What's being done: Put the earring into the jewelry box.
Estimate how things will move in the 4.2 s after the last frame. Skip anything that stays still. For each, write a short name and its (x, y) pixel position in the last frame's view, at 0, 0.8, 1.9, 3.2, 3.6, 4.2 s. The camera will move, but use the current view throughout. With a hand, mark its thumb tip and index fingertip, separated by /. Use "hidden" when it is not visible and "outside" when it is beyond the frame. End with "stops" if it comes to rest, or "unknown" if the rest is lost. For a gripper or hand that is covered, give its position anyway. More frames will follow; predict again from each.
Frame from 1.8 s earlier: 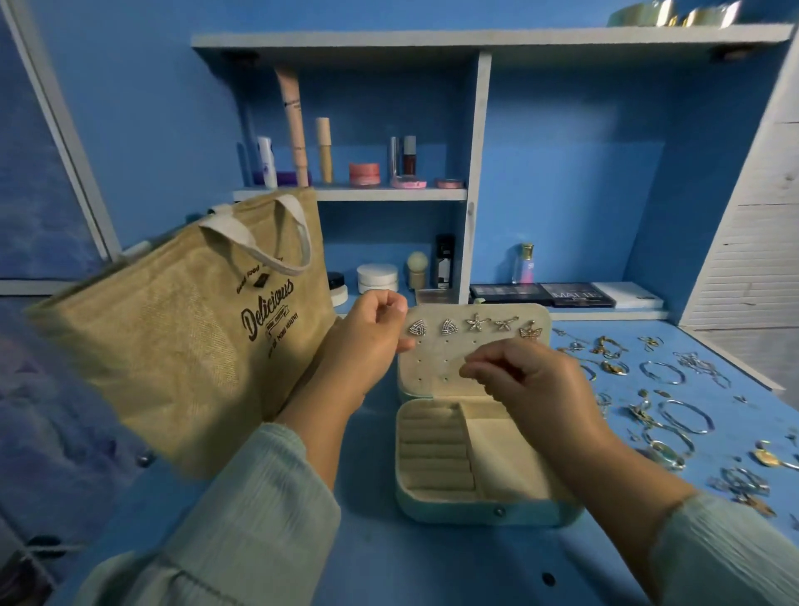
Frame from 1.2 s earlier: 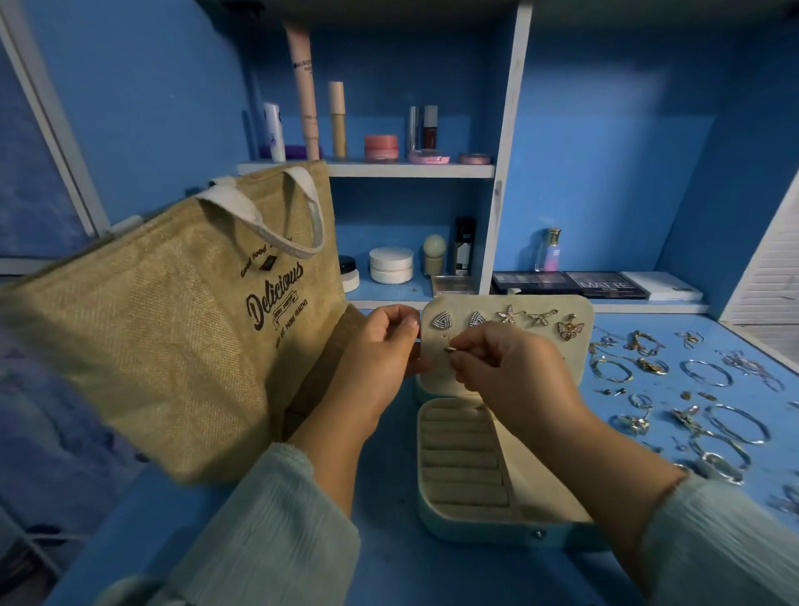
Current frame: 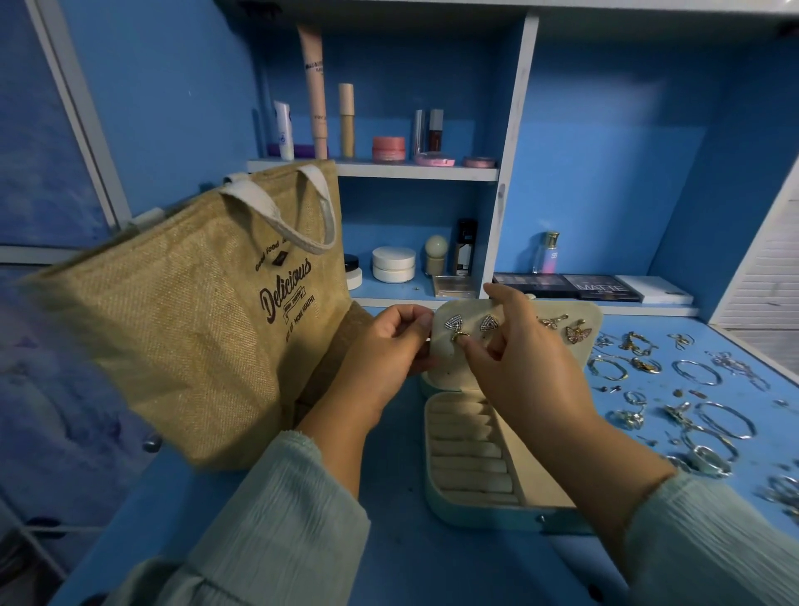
cream earring flap of the mint jewelry box: (514, 337) (517, 343) (531, 370) stops
small metal stud earring: (458, 337) (458, 345) (465, 375) (464, 374) (466, 376) (464, 381)
left hand: (430, 310)/(439, 313) (436, 316)/(443, 318) (461, 349)/(464, 358) (450, 348)/(462, 361) (458, 354)/(467, 366) (462, 359)/(461, 370)
right hand: (461, 328)/(479, 276) (457, 339)/(476, 299) (463, 374)/(494, 359) (463, 372)/(495, 359) (461, 373)/(495, 361) (461, 379)/(493, 366)

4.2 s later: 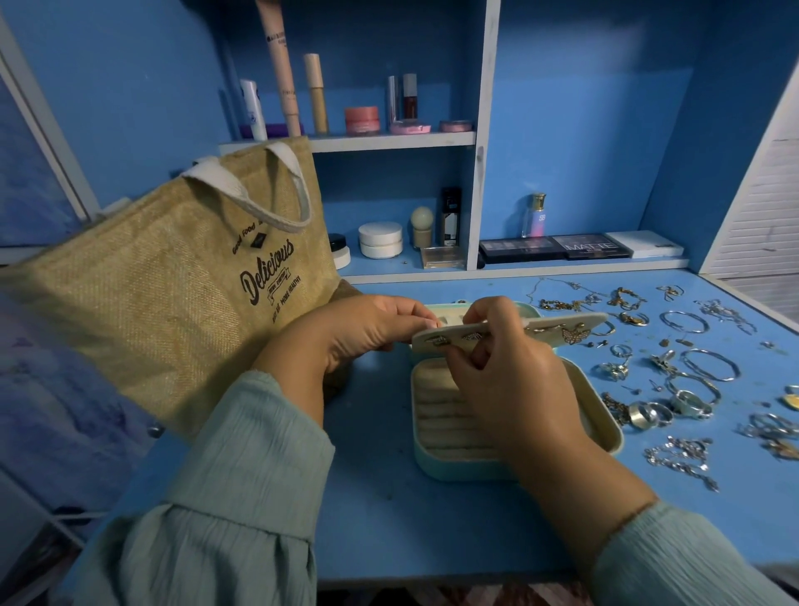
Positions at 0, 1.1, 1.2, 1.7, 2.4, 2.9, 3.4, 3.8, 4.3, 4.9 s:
cream earring flap of the mint jewelry box: (509, 334) (507, 335) (507, 334) (507, 334) (507, 333) (506, 327) (477, 333) (477, 359) (495, 367) (476, 372)
left hand: (443, 324)/(442, 336) (441, 327)/(440, 335) (441, 325)/(436, 333) (448, 326)/(452, 332) (448, 324)/(450, 331) (415, 334)/(440, 311) (431, 343)/(422, 331) (441, 380)/(433, 367) (493, 417)/(495, 406) (795, 417)/(772, 413)
right hand: (441, 343)/(469, 327) (443, 341)/(461, 317) (446, 340)/(462, 316) (445, 342)/(462, 320) (448, 337)/(466, 317) (443, 343)/(462, 301) (536, 338)/(534, 302) (556, 366)/(549, 367) (577, 377)/(564, 379) outside

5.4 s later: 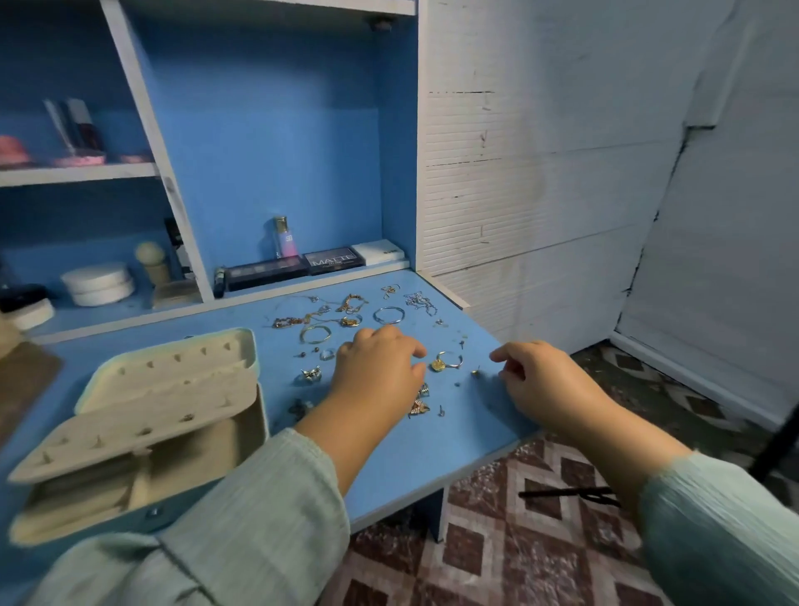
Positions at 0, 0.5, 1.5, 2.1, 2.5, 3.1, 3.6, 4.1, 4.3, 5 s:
cream earring flap of the mint jewelry box: (140, 422) (140, 422) (140, 422) (140, 422) (140, 422) (158, 415) (178, 369) (182, 347) stops
round gold earring: (438, 365) hidden hidden (412, 352) (299, 401) (121, 465) (43, 437) (88, 389) (99, 378) (111, 373)
left hand: (423, 349)/(425, 337) (442, 346)/(442, 344) (434, 337)/(431, 345) (411, 336)/(412, 338) (306, 398)/(303, 385) (121, 467)/(128, 429) (54, 432)/(47, 409) (88, 387)/(92, 371) (97, 388)/(93, 378) (106, 382)/(97, 369)
right hand: (508, 360)/(488, 344) (497, 368)/(483, 364) (487, 382)/(489, 386) (426, 365)/(432, 364) (324, 380)/(309, 382) (183, 424)/(155, 429) (171, 357)/(155, 356) (171, 349)/(161, 345) (171, 347)/(162, 344) (177, 356)/(170, 356)

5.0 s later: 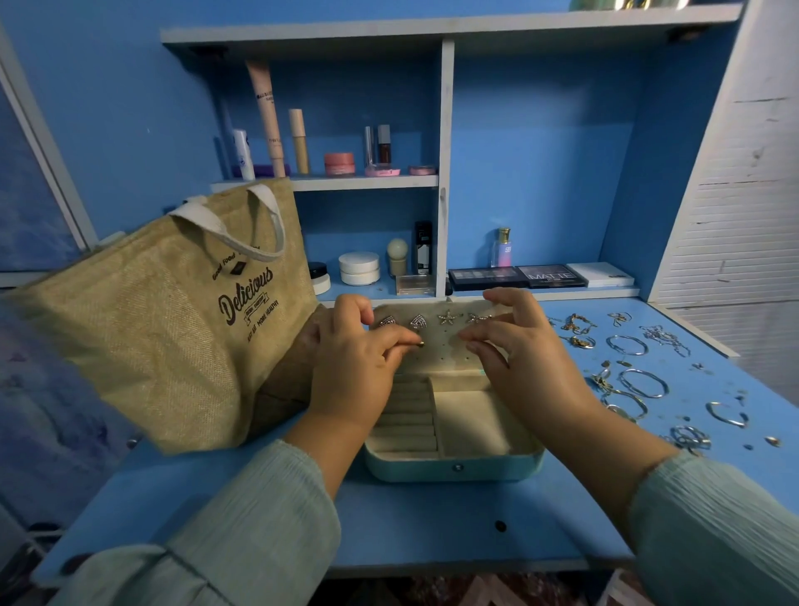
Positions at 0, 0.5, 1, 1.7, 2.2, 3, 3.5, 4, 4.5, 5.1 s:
cream earring flap of the mint jewelry box: (441, 336) (441, 337) (439, 340) (446, 369) (456, 376) (462, 381) (460, 385) (458, 385) (453, 372) (443, 371)
left hand: (409, 349)/(411, 338) (407, 342)/(399, 331) (416, 343)/(384, 301) (416, 378)/(397, 371) (417, 385)/(398, 375) (412, 386)/(400, 377) (414, 388)/(400, 380) (413, 386)/(399, 378) (421, 375)/(406, 364) (416, 382)/(406, 357)
right hand: (470, 342)/(462, 340) (470, 344)/(463, 343) (469, 331)/(454, 327) (443, 331)/(428, 325) (422, 364)/(409, 365) (423, 367)/(404, 369) (425, 368)/(414, 380) (422, 361)/(412, 378) (434, 342)/(413, 352) (502, 382)/(493, 372)

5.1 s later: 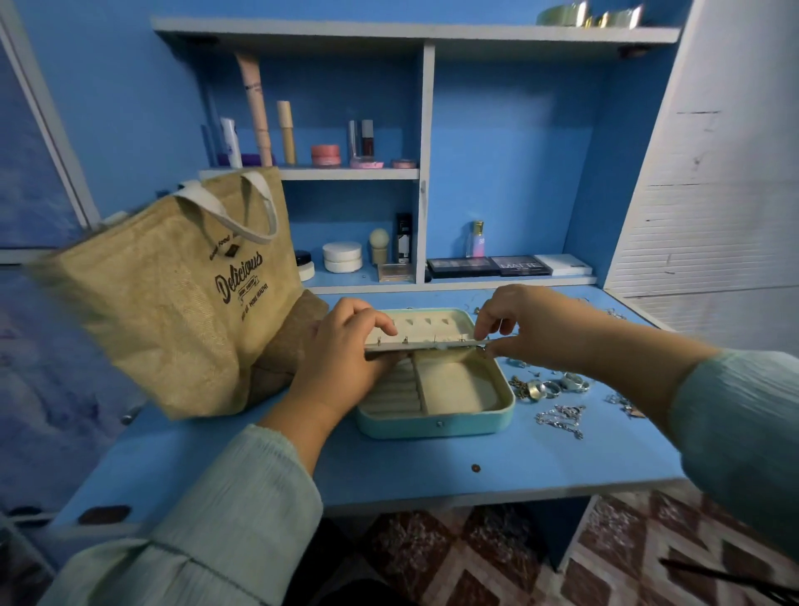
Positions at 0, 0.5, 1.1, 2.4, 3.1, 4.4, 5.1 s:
cream earring flap of the mint jewelry box: (424, 345) (440, 349) (450, 357) (427, 362) stops
left hand: (402, 353)/(392, 331) (425, 354)/(424, 348) (452, 359)/(461, 349) (589, 382)/(582, 387) (598, 376)/(603, 389) (619, 379)/(613, 381) (612, 384)/(611, 385)
right hand: (477, 348)/(469, 340) (489, 351)/(482, 349) (496, 360)/(486, 357) (660, 397)/(641, 395) (651, 400)/(627, 389) (691, 383)/(670, 377) (694, 383)/(675, 381)

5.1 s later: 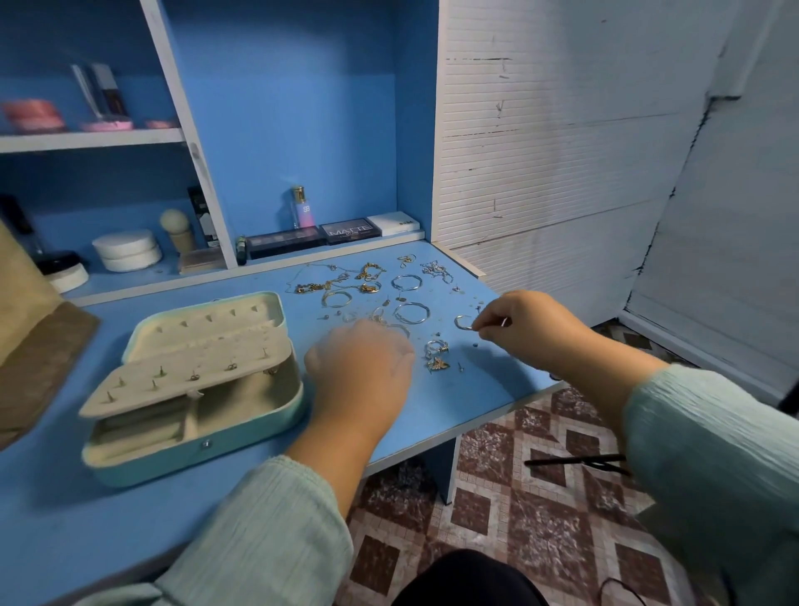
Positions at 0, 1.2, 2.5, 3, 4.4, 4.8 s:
cream earring flap of the mint jewelry box: (188, 372) (188, 372) (202, 315) (195, 300) (201, 299) (208, 301)
small gold stud earring: (476, 329) hidden (203, 347) (193, 320) (193, 298) (186, 298)
left hand: (408, 344)/(411, 344) (400, 333)/(398, 332) (190, 344)/(198, 350) (182, 337)/(178, 320) (186, 305)/(179, 295) (188, 303)/(128, 255)
right hand: (482, 325)/(470, 325) (418, 308)/(414, 316) (257, 265)/(250, 279) (252, 251)/(241, 260) (249, 257)/(243, 264) (248, 259)/(240, 266)

